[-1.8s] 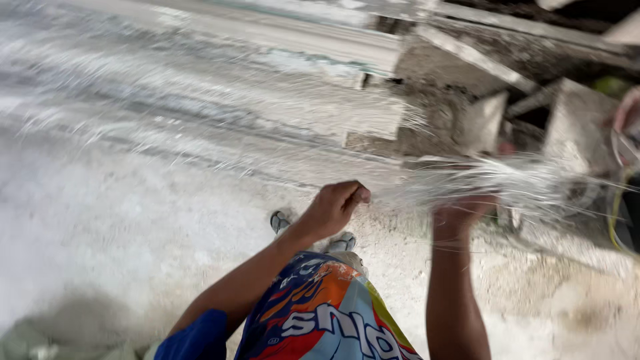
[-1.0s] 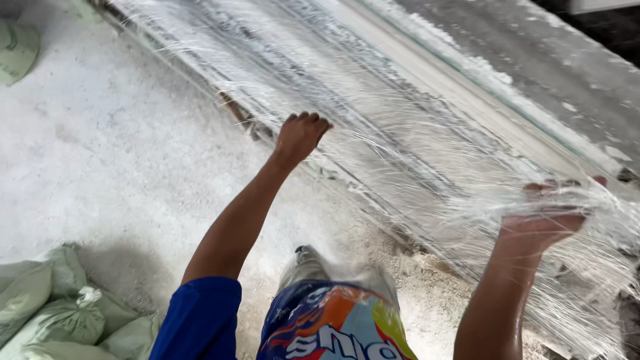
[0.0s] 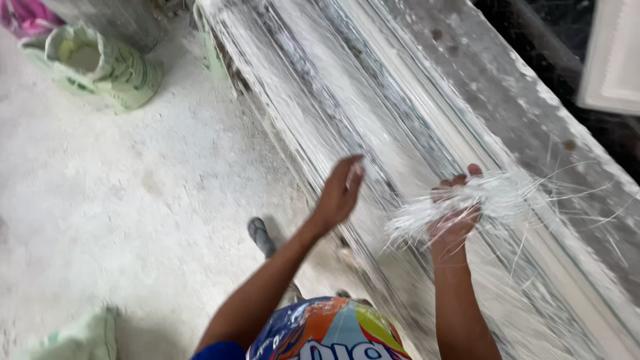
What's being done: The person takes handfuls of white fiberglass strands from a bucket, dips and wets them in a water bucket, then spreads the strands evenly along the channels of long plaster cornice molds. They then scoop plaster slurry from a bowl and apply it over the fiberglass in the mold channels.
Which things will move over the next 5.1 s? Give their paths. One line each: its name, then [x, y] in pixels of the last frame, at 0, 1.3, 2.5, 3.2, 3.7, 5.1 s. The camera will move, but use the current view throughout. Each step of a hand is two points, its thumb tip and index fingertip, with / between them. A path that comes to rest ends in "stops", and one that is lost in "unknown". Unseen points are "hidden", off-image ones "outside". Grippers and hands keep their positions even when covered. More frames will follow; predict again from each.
loose white fiberglass strand bundle: [465, 203] [497, 117] [442, 9] [496, 88] [497, 115] [553, 175]
left hand: [359, 172]/[360, 159] outside [363, 10]/[365, 20] [389, 39]/[387, 55] [422, 79]/[424, 78] [467, 134]/[459, 146]
right hand: [480, 193]/[472, 168] [529, 103]/[531, 88] [452, 11]/outside [535, 75]/[535, 71] [526, 110]/[524, 95] [609, 172]/[617, 161]

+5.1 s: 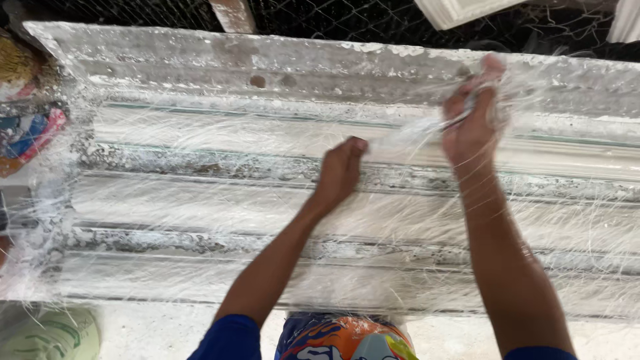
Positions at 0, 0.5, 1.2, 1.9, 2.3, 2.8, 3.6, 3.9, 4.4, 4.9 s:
loose white fiberglass strand bundle: [462, 113] [522, 123] [580, 128] [633, 108] hidden hidden hidden hidden hidden hidden
left hand: [365, 144]/[367, 151] [447, 153]/[438, 142] [483, 153]/[483, 156] [468, 151]/[470, 146] [424, 171]/[399, 153] [168, 347]/[150, 333] outside outside outside outside
right hand: [505, 79]/[500, 59] [550, 100]/[535, 81] [609, 102]/[591, 98] outside [593, 59]/[567, 72] [131, 272]/[156, 281] outside outside outside outside

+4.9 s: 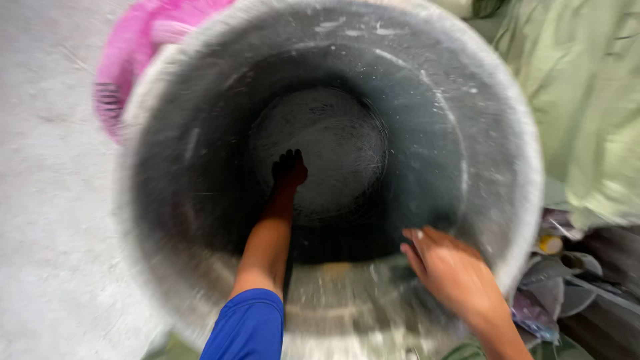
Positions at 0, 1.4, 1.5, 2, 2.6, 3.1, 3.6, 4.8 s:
thick folded white fiberglass bundle: hidden [364, 312] outside outside hidden hidden outside outside
left hand: [308, 163]/[299, 142] [418, 284]/[486, 252] [501, 345]/outside unknown
right hand: [404, 250]/[407, 235] outside/[512, 206] outside/[530, 192] [551, 292]/[580, 240] unknown

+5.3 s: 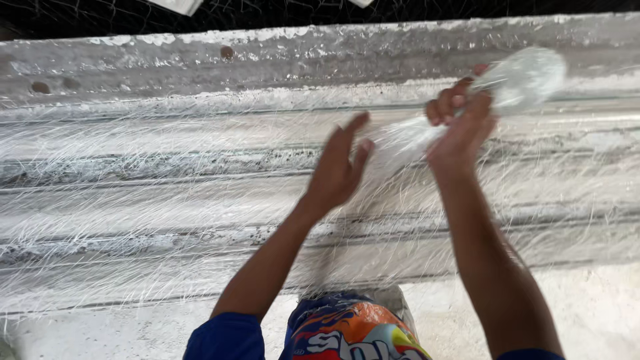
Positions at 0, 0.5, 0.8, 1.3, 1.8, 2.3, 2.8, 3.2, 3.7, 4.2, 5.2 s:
thick folded white fiberglass bundle: [475, 102] [592, 59] [554, 61] [579, 74] outside outside outside outside outside outside outside
left hand: [351, 139]/[348, 121] [332, 124]/[323, 114] [424, 139]/[424, 129] [416, 125]/[407, 113] [399, 126]/[384, 114] [442, 126]/[435, 122] [531, 131]/[528, 130] [569, 124]/[552, 113] [559, 123]/[547, 111] [530, 120]/[515, 114] outside
right hand: [499, 76]/[491, 59] outside/[631, 28] [582, 43]/[555, 46] [615, 50]/[584, 46] outside outside outside outside outside outside outside

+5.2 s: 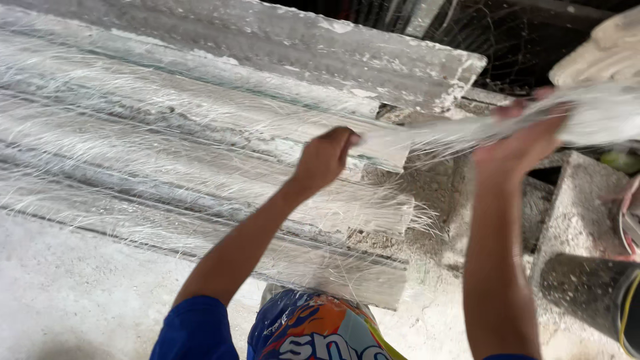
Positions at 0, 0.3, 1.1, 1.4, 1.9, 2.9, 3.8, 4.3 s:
thick folded white fiberglass bundle: [520, 122] [575, 145] [524, 170] [581, 133] [438, 76] outside outside outside
left hand: [354, 142]/[355, 144] [318, 141]/[304, 112] [422, 165]/[425, 152] [334, 124]/[333, 123] [190, 77]/[186, 78] outside outside outside
right hand: [566, 117]/[544, 105] outside/[624, 126] [569, 172]/[562, 149] outside [499, 56]/[473, 61] outside outside outside

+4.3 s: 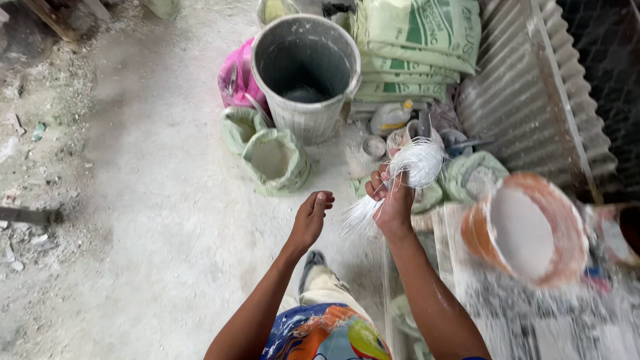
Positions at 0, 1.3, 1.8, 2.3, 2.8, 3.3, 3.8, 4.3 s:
thick folded white fiberglass bundle: [398, 180] [308, 37] hidden hidden hidden hidden hidden hidden
left hand: [321, 194]/[331, 196] [280, 66]/[280, 70] [296, 57]/[293, 56] [347, 145]/[358, 133] [418, 303]/[429, 296] [504, 290]/[511, 279] [473, 298]/[473, 291] [497, 335]/[500, 327]
right hand: [399, 163]/[392, 152] [319, 38]/[315, 22] [317, 28]/[315, 27] [374, 127]/[354, 120] outside outside [572, 319]/[572, 320] [548, 262]/[552, 259]

